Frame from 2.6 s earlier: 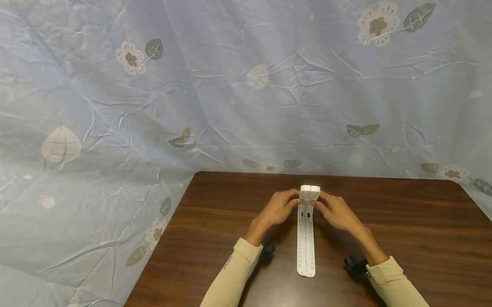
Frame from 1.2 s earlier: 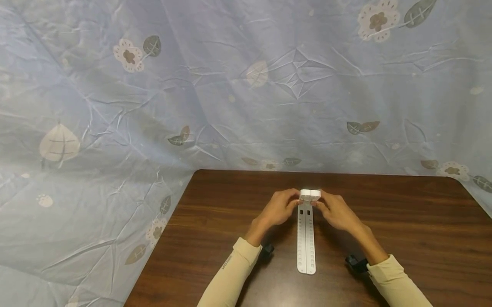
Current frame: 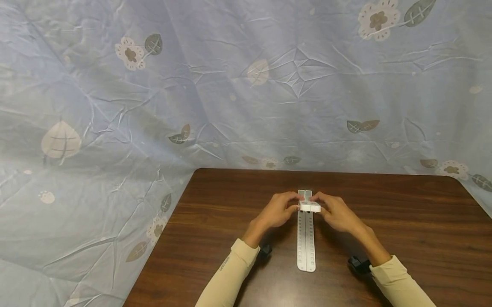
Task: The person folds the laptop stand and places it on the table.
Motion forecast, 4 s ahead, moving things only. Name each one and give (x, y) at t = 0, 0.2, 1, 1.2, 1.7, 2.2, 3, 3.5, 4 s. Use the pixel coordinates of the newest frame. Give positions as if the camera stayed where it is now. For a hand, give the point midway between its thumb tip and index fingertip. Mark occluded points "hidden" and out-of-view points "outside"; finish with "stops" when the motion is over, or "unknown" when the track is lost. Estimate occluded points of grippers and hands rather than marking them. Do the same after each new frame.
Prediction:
left hand: (291, 200) (292, 201) (291, 199) (291, 200) (291, 204) (291, 208) (290, 217) (290, 219) (290, 222)
right hand: (304, 203) (304, 203) (302, 201) (304, 202) (303, 205) (302, 209) (302, 217) (301, 219) (299, 223)

